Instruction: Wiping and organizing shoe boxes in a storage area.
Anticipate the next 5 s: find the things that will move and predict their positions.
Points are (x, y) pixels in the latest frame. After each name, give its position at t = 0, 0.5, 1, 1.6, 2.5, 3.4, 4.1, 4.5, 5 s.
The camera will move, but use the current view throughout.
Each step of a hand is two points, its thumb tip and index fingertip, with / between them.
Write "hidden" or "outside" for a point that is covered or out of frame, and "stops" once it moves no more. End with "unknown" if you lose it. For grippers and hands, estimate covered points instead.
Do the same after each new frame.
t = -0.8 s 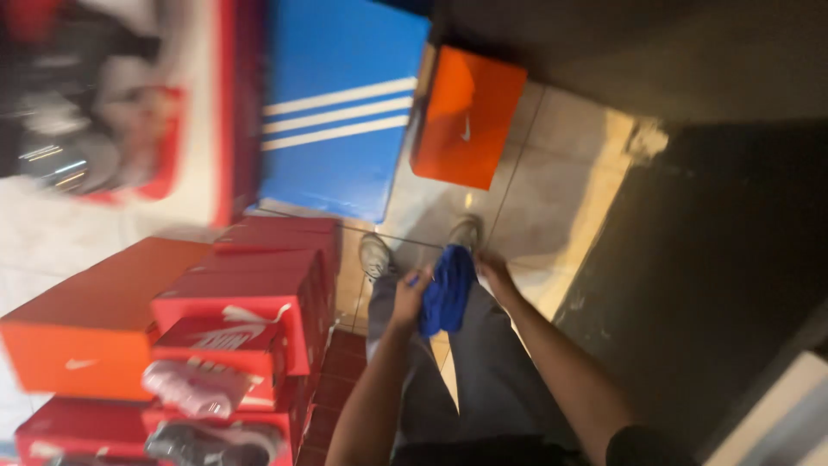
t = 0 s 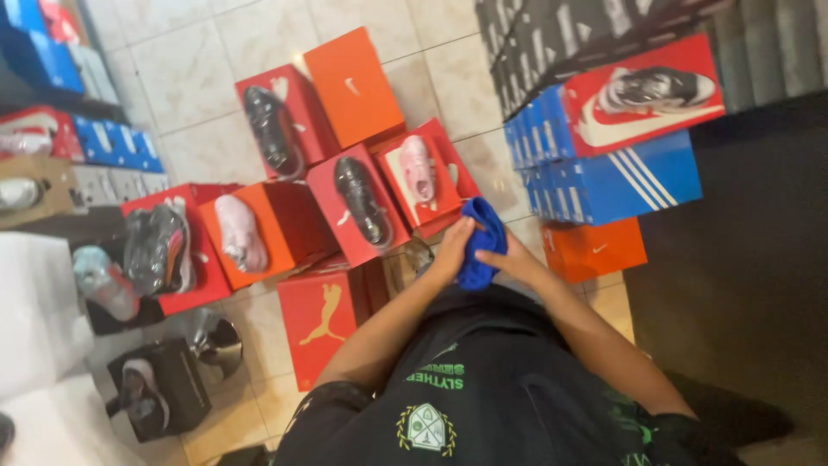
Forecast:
blue cloth: (481, 242) (499, 201) (496, 141) (479, 85) (460, 74) (475, 109) (428, 182) (405, 191) (306, 161)
orange Nike shoe box: (353, 87) (353, 87) (353, 87) (353, 87) outside (385, 48) (343, 175) (328, 181) (317, 194)
left hand: (470, 219)/(482, 225) (436, 231)/(436, 228) (416, 188)/(413, 185) (401, 65)/(392, 64) (403, 44)/(388, 45) (400, 90)/(384, 94) (347, 187)/(341, 195) (326, 191)/(315, 191) (317, 211)/(301, 219)
right hand: (478, 250)/(483, 217) (500, 198)/(512, 172) (490, 122)/(499, 128) (478, 73)/(481, 68) (463, 62)/(459, 65) (467, 95)/(461, 107) (420, 172)/(418, 174) (392, 182)/(399, 176) (327, 178)/(306, 151)

